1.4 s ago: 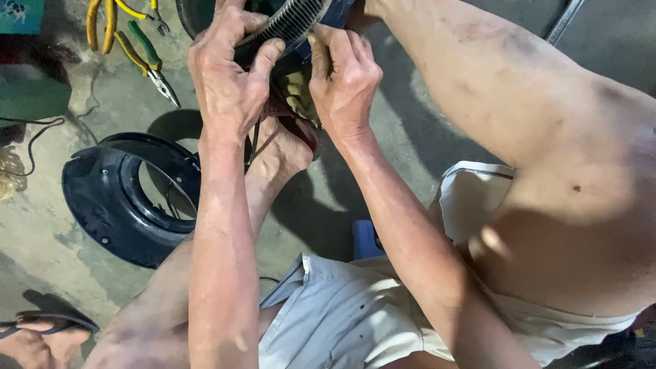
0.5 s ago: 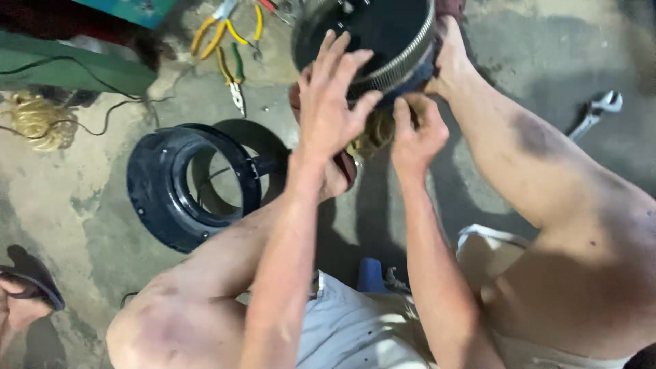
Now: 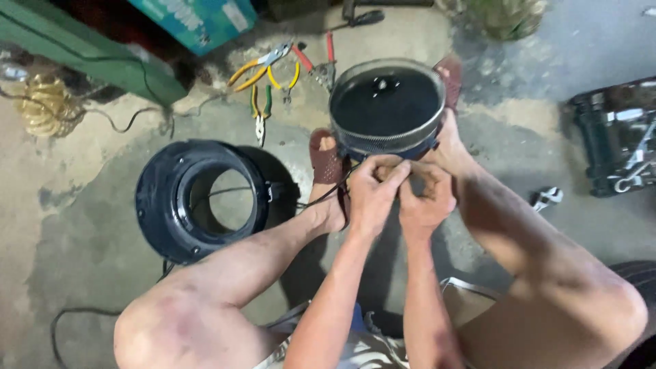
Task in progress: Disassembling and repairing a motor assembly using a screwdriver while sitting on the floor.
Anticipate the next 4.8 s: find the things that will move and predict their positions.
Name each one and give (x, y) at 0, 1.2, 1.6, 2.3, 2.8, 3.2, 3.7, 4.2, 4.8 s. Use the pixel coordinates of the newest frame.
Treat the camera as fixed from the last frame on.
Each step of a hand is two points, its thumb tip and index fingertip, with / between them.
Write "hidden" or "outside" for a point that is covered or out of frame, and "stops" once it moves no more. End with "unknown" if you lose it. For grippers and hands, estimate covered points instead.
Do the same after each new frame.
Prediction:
blue motor assembly with metal blower wheel: (387, 108) (394, 136) (388, 102) stops
long screwdriver with clear and red handle: hidden hidden hidden outside (464, 244) (430, 271) (428, 261) (442, 257) (449, 227)
left hand: (406, 171)/(399, 165) outside outside (171, 72)/(130, 71) (402, 235)/(404, 245) (392, 188)/(398, 174) (382, 179)/(387, 174) (388, 179)/(389, 170) (402, 157)/(414, 154)
right hand: (405, 172)/(421, 170) (460, 187)/(464, 173) (562, 223)/(565, 211) (417, 220)/(423, 198) (451, 262)/(442, 253) (430, 290)/(432, 276) (430, 283)/(433, 270) (445, 273)/(466, 263) (454, 250)/(463, 253)

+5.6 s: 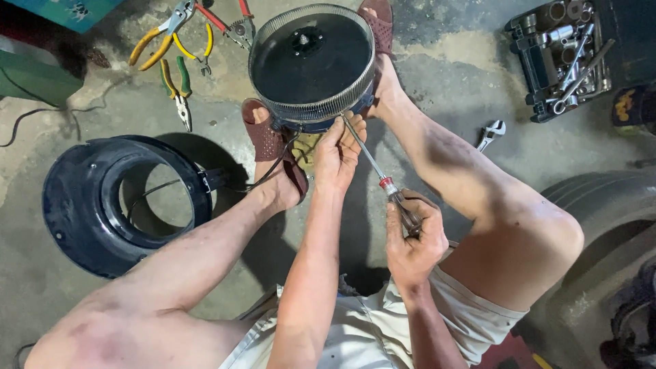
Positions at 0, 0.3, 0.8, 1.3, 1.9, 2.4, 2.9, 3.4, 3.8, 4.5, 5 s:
long screwdriver with clear and red handle: (384, 181) (386, 176) (380, 173) (378, 172) (383, 169) (381, 169) (385, 164) (382, 167) (381, 166) (379, 168) (377, 175)
left hand: (337, 120)/(348, 113) (346, 127)/(360, 117) (354, 135)/(355, 138) (359, 135)/(358, 139) (361, 131)/(358, 132) (359, 123)/(358, 122) stops
right hand: (392, 201)/(404, 205) (401, 195)/(407, 197) (392, 212)/(398, 200) (388, 213)/(416, 195) (390, 202)/(427, 187) (428, 179)/(398, 210) (430, 179)/(407, 221) (411, 197)/(418, 210) (402, 206)/(425, 189) (395, 202)/(419, 195) (380, 204)/(402, 197)

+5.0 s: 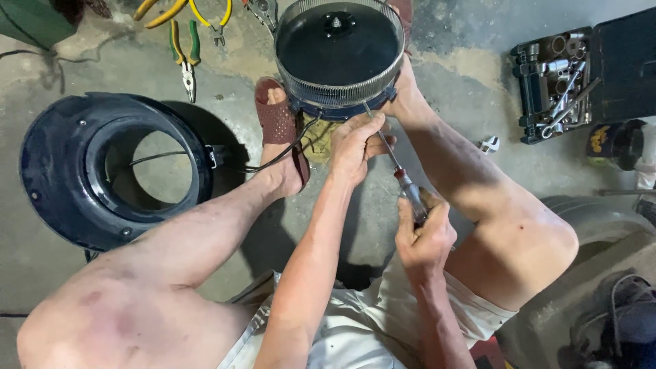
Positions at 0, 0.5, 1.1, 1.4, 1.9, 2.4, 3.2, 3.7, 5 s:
blue motor assembly with metal blower wheel: (339, 56) (339, 56) (339, 56) (339, 56) (339, 56) (339, 56) (339, 56) (339, 56) (369, 75)
long screwdriver with clear and red handle: (400, 172) (401, 167) (396, 165) (405, 184) (390, 219) (390, 221) (361, 222) (351, 208) (402, 210)
left hand: (382, 116)/(379, 116) (256, 98)/(267, 111) (322, 145)/(320, 143) (309, 186)/(303, 183) (308, 179)/(298, 161) (319, 184)/(315, 181) (339, 209)/(335, 204) (318, 205)/(318, 204) (352, 99)/(348, 123)
right hand: (399, 201)/(422, 197) (398, 189)/(418, 196) (399, 186)/(420, 186) (420, 203)/(430, 207) (406, 205)/(406, 213) (393, 210)/(393, 210) (351, 220)/(349, 213) (347, 209)/(344, 205) (398, 185)/(395, 184)

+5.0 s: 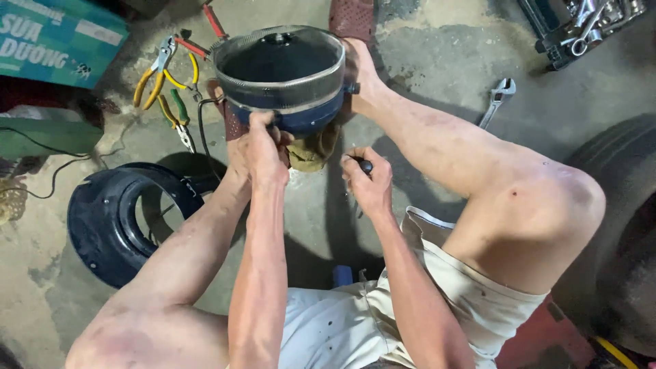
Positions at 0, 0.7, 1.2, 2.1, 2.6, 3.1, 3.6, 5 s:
blue motor assembly with metal blower wheel: (281, 79) (299, 84) (318, 95) (333, 90) (345, 85) (333, 94) (312, 88) (301, 78)
long screwdriver with clear and red handle: (362, 184) (361, 176) (364, 162) (364, 155) (356, 153) (340, 162) (366, 157) (192, 161)
left hand: (265, 109)/(272, 130) (291, 112)/(259, 107) (324, 144)/(330, 81) (331, 136)/(332, 76) (310, 133)/(290, 77) (288, 144)/(273, 84) (318, 126)/(273, 53) (194, 166)/(193, 170)
right hand: (347, 163)/(345, 162) (347, 155)/(348, 151) (360, 135)/(359, 130) (359, 132)/(357, 128) (332, 146)/(335, 134) (321, 156)/(323, 147) (356, 134)/(355, 126) (228, 134)/(229, 125)

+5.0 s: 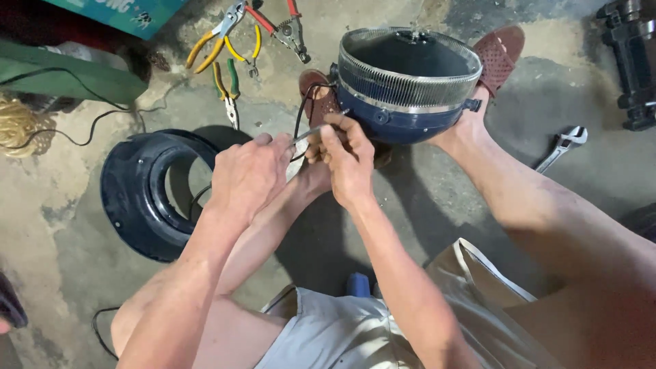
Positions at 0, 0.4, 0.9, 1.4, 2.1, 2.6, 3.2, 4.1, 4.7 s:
long screwdriver with clear and red handle: (282, 147) (281, 135) (287, 129) (289, 124) (286, 119) (294, 115) (266, 109) (280, 113) (286, 120)
left hand: (285, 153)/(279, 156) (286, 139)/(283, 136) (293, 127)/(293, 115) (288, 121)/(298, 107) (297, 124)/(285, 132) (305, 108)/(296, 119) (311, 104)/(307, 108) (320, 109)/(309, 112) (317, 120)/(304, 120)
right hand: (328, 129)/(327, 118) (339, 110)/(335, 107) (337, 113)/(336, 107) (336, 110)/(333, 106) (340, 110)/(330, 100) (351, 102)/(341, 88) (344, 100)/(334, 97) (348, 105)/(335, 94) (348, 110)/(340, 99)

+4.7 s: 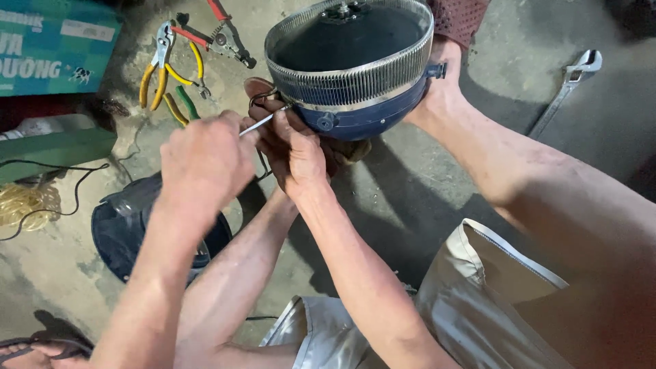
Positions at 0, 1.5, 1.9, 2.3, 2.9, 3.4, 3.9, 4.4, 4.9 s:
long screwdriver with clear and red handle: (215, 149) (193, 147) (195, 156) (204, 156) (212, 154) (202, 149) (206, 157) (203, 157) (273, 136)
left hand: (248, 139)/(240, 139) (242, 129)/(232, 120) (242, 136)/(229, 136) (248, 136)/(230, 142) (244, 133)/(229, 143) (243, 128)/(233, 132) (248, 141)/(237, 128) (227, 132)/(225, 139) (275, 153)/(284, 151)
right hand: (281, 115)/(272, 102) (285, 96)/(277, 97) (281, 110)/(272, 100) (281, 111)/(274, 99) (284, 112)/(273, 92) (295, 99)/(278, 95) (299, 102)/(285, 94) (298, 104)/(294, 100) (293, 146)/(287, 142)

